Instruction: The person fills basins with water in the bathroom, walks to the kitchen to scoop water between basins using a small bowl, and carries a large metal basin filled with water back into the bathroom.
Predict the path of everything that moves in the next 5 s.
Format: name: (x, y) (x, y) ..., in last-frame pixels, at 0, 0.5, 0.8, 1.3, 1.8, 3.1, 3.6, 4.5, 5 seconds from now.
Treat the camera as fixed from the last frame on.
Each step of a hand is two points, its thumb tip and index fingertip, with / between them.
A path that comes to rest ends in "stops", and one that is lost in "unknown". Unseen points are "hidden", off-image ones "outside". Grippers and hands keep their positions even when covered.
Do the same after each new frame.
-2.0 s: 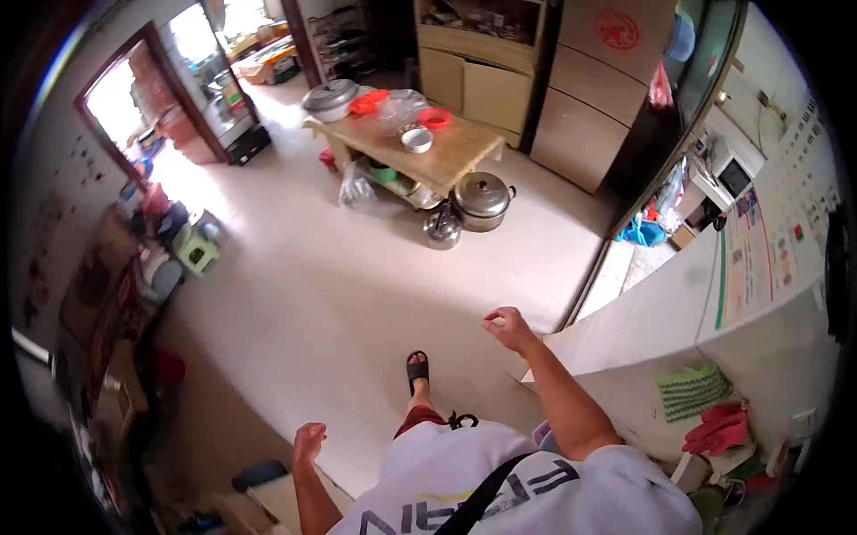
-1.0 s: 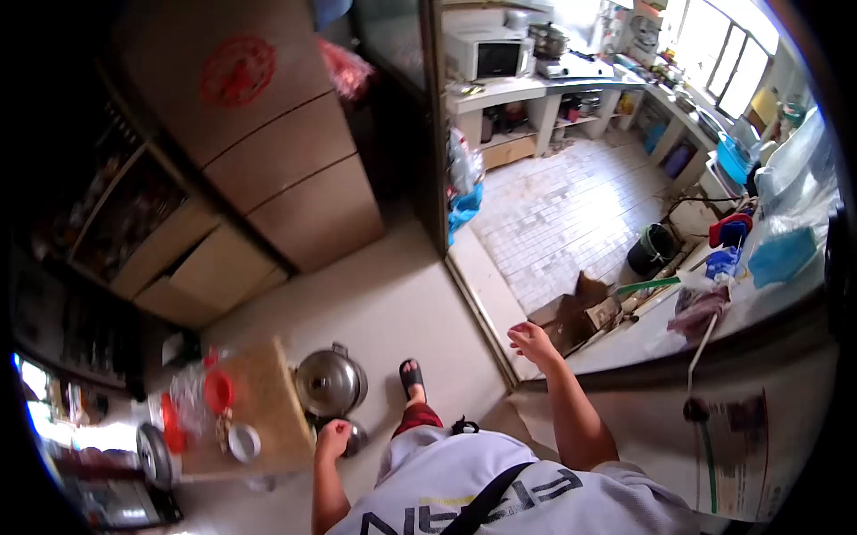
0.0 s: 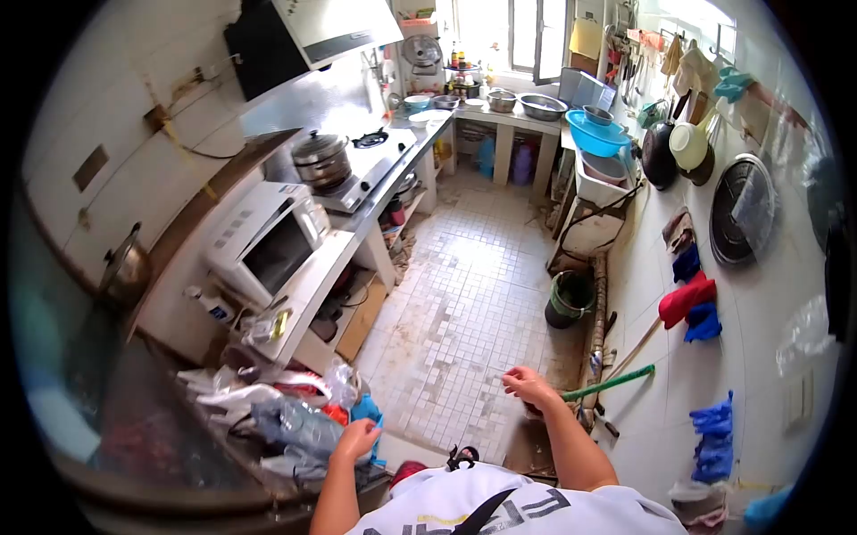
pair of wooden chopsticks: hidden hidden hidden (541, 104) (541, 104) (543, 104) (509, 94) (507, 96) (501, 101)
left hand: (379, 429)/(373, 426) (390, 301)/(385, 303) (442, 165)/(439, 166) (440, 174)/(434, 178) (480, 97)/(479, 97) (477, 88)/(475, 89) (479, 87)/(477, 89) (504, 90)/(504, 91) (508, 95)/(507, 96)
right hand: (502, 377)/(503, 378) (520, 260)/(522, 265) (528, 204)/(526, 209) (516, 138)/(517, 143) (526, 103)/(526, 105) (545, 106)/(547, 107) (514, 90)/(517, 90) (543, 112)/(543, 114) (541, 103)/(541, 105)

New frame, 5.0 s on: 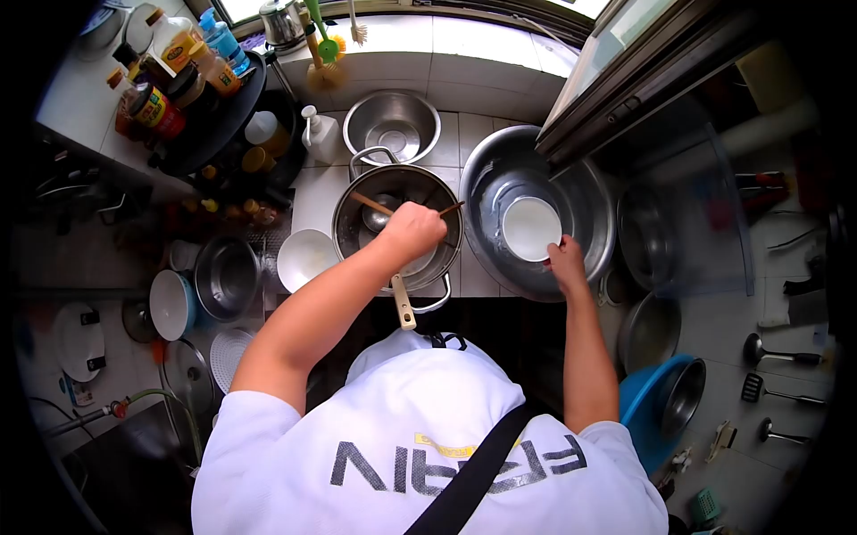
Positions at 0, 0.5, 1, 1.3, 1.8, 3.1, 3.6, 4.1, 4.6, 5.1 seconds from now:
large steel basin: (538, 211) (538, 211) (538, 211) (538, 211) (538, 211) (538, 211) (537, 214) (530, 215) (560, 208) (565, 232)
small white bowl: (532, 229) (526, 212) (450, 195) (423, 173) (393, 190) (310, 186) stops
pair of wooden chopsticks: (395, 214) (453, 219) (418, 224) stops
metal-framed window sash: (623, 64) (623, 64) (623, 64) (623, 64) (623, 64) outside outside stops
left hand: (428, 232)/(424, 234) (444, 238)/(440, 233) (366, 207)/(363, 201) (372, 169)/(367, 165) (369, 220)/(357, 200) (292, 200)/(297, 207) (393, 159)/(388, 156) (480, 167)/(467, 161) (491, 163)/(480, 168) (474, 263)/(467, 266)
right hand: (551, 245)/(549, 244) (553, 227)/(550, 226) (482, 196)/(490, 192) (457, 181)/(466, 172) (420, 180)/(424, 172) (481, 116)/(501, 83) (586, 243)/(598, 230) (603, 254)/(598, 268) (648, 229)/(647, 246) (665, 205)/(673, 225)

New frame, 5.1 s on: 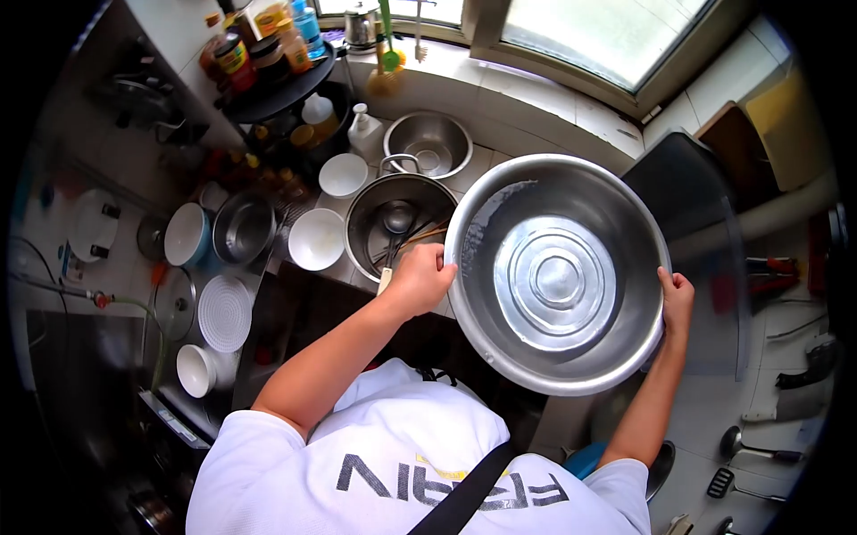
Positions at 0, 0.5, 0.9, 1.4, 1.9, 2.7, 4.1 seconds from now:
large steel basin: (557, 274) (534, 296) (535, 298) (549, 299) (553, 297) (549, 289) (550, 262)
left hand: (454, 267)/(448, 270) (411, 323)/(406, 320) (411, 326)/(400, 329) (425, 332)/(412, 335) (426, 334)/(413, 335) (421, 333)/(414, 331) (521, 203)/(508, 188)
right hand: (662, 267)/(667, 288) (647, 263)/(655, 284) (648, 261)/(656, 281) (662, 256)/(672, 276) (669, 246)/(678, 266) (667, 232)/(677, 253) (604, 320)/(594, 335)

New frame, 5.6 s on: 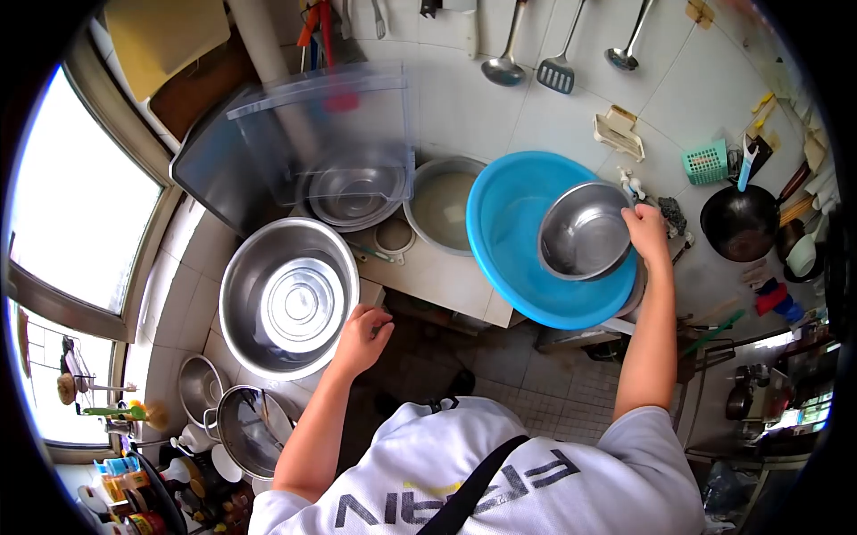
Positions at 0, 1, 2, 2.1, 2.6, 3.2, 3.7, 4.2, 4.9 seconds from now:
small steel basin: (585, 231) (574, 244) (378, 244) (356, 255) (307, 233) (239, 242) (561, 167) (579, 238) (585, 195)
left hand: (391, 326)/(388, 319) (371, 325)/(373, 321) (283, 348)/(283, 345) (278, 357)/(279, 355) (255, 395)/(256, 393) (259, 383)/(260, 380) (334, 328)/(335, 325) (368, 317)/(369, 314) (344, 336)/(345, 332)
right hand: (625, 208)/(637, 226) (607, 266)/(608, 272) (420, 248)/(427, 248) (396, 252)/(401, 256) (327, 224)/(343, 230) (267, 258)/(279, 259) (590, 202)/(593, 218) (603, 251)/(605, 258) (627, 229)/(631, 230)

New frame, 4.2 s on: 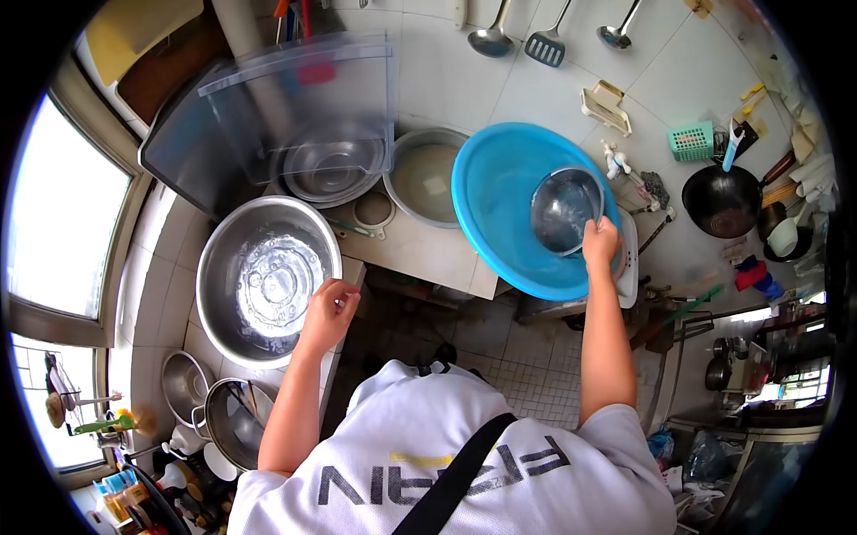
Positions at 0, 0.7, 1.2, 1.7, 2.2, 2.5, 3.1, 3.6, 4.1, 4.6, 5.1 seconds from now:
small steel basin: (566, 210) (577, 167) (401, 190) (309, 256) (265, 258) (247, 259) (519, 144) (569, 205) (552, 199) (532, 164) (329, 241)
left hand: (356, 297)/(356, 293) (332, 318)/(332, 314) (293, 338)/(292, 334) (257, 365)/(257, 361) (255, 376)/(255, 372) (269, 373)/(269, 368) (340, 327)/(339, 324) (382, 309)/(380, 305) (361, 321)/(360, 317) (333, 329)/(333, 325) (279, 354)/(279, 349)
right hand: (591, 223)/(593, 230) (618, 201)/(622, 203) (464, 199)/(465, 196) (346, 244)/(347, 245) (292, 249)/(307, 253) (281, 260)/(289, 264) (557, 181)/(559, 200) (593, 223)/(596, 231) (582, 226)/(588, 228) (584, 200)/(588, 196) (378, 241)/(380, 237)

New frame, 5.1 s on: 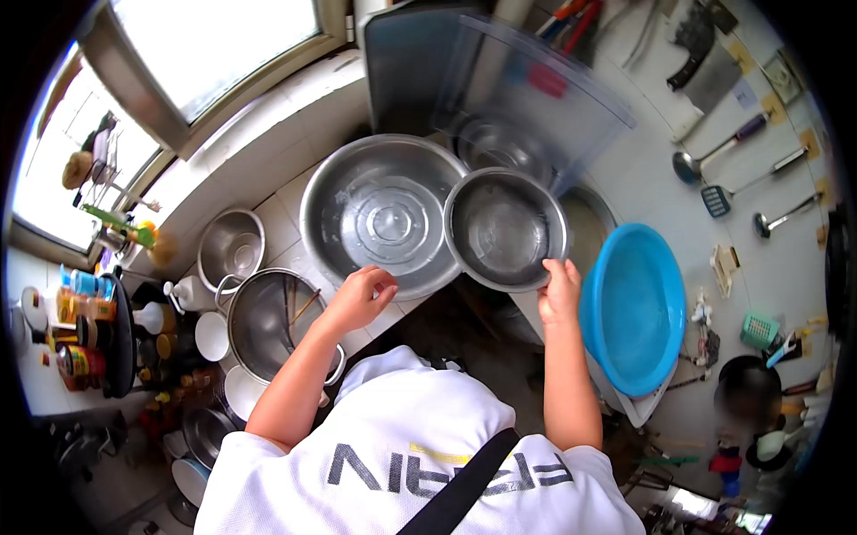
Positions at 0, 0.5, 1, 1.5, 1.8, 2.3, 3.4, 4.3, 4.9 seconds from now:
small steel basin: (506, 229) (452, 212) (425, 185) (556, 184) (684, 289) (645, 324) (562, 246) (447, 206) (549, 179)
left hand: (394, 290)/(393, 286) (345, 299)/(345, 295) (348, 302)/(347, 297) (414, 299)/(413, 296) (470, 301)/(470, 297) (494, 306)/(494, 301) (422, 301)/(420, 297) (348, 311)/(347, 307) (412, 309)/(411, 305)
right hand: (547, 259)/(550, 257) (491, 223)/(493, 234) (463, 203)/(471, 215) (598, 232)/(600, 258) (683, 323)/(679, 334) (657, 349)/(653, 355) (598, 286)/(603, 283) (482, 224)/(487, 238) (586, 233)/(582, 254)

